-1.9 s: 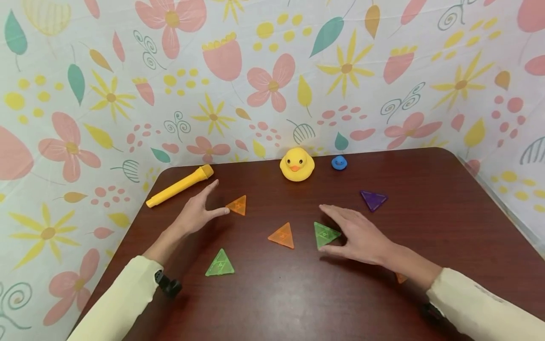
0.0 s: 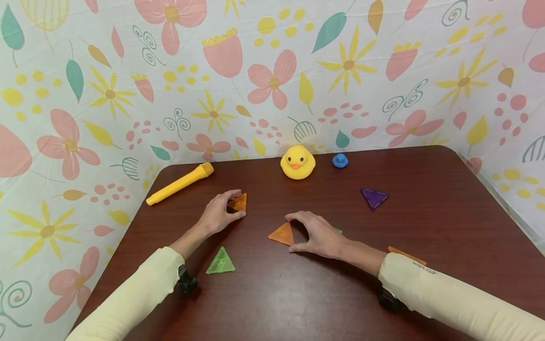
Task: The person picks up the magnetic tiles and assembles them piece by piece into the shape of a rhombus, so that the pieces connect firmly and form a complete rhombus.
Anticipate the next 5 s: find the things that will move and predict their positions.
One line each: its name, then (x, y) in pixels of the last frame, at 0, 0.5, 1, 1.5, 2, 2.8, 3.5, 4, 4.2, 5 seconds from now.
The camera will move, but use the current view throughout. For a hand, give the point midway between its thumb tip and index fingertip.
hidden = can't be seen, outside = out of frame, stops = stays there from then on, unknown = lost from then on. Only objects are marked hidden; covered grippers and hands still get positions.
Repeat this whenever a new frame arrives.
orange triangular magnetic tile: (239, 203) (238, 203) (240, 205) (240, 206) (240, 203) (272, 217) (275, 220) stops
left hand: (252, 202) (252, 203) (248, 201) (244, 203) (243, 201) (276, 216) (279, 220) (280, 222) stops

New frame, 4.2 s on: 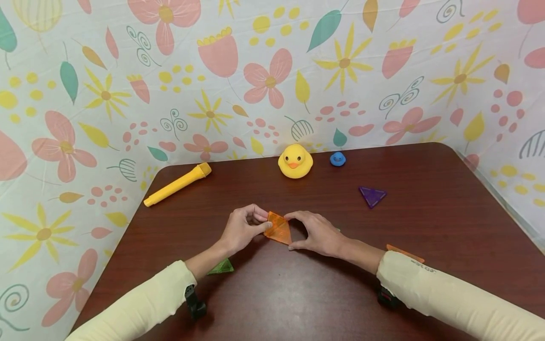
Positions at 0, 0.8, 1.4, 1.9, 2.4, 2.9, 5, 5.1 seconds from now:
left hand: (279, 222) (279, 223) (275, 221) (259, 222) (239, 237) (228, 253) (229, 260) (229, 260)

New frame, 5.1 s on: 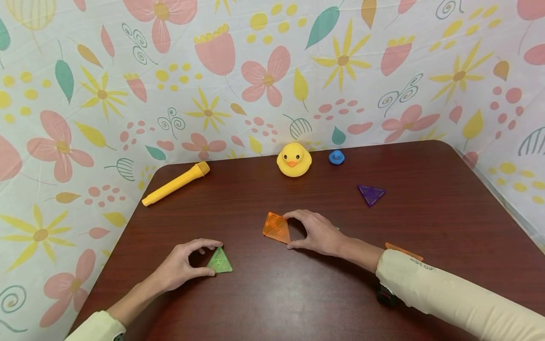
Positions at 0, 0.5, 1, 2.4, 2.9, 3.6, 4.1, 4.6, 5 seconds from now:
green triangular magnetic tile: (220, 262) (219, 261) (219, 261) (219, 260) (220, 261) (229, 252) (254, 241) (272, 236) (276, 236)
left hand: (227, 259) (227, 258) (227, 257) (226, 260) (225, 259) (232, 252) (256, 241) (274, 236) (279, 237)

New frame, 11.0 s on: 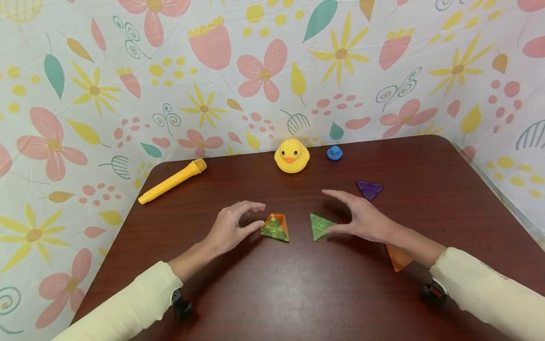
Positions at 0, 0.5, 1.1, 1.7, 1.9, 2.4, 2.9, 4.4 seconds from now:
left hand: (273, 216) (290, 200) (327, 219) (334, 235) stops
right hand: (333, 211) (365, 197) (378, 188) (377, 189) (377, 190) (378, 190) (376, 190) (381, 189)

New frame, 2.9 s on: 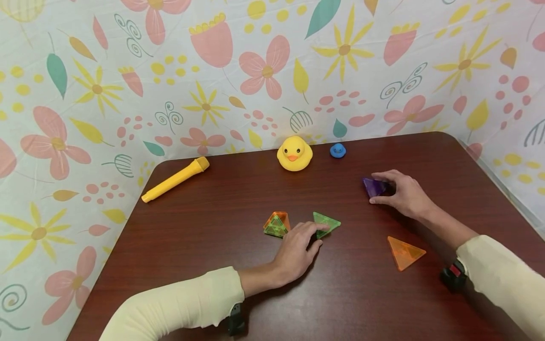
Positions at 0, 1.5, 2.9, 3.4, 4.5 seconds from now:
purple triangular magnetic tile: (374, 188) (374, 191) (352, 197) (332, 204) (325, 208)
right hand: (380, 188) (385, 188) (364, 198) (344, 207) (337, 211)

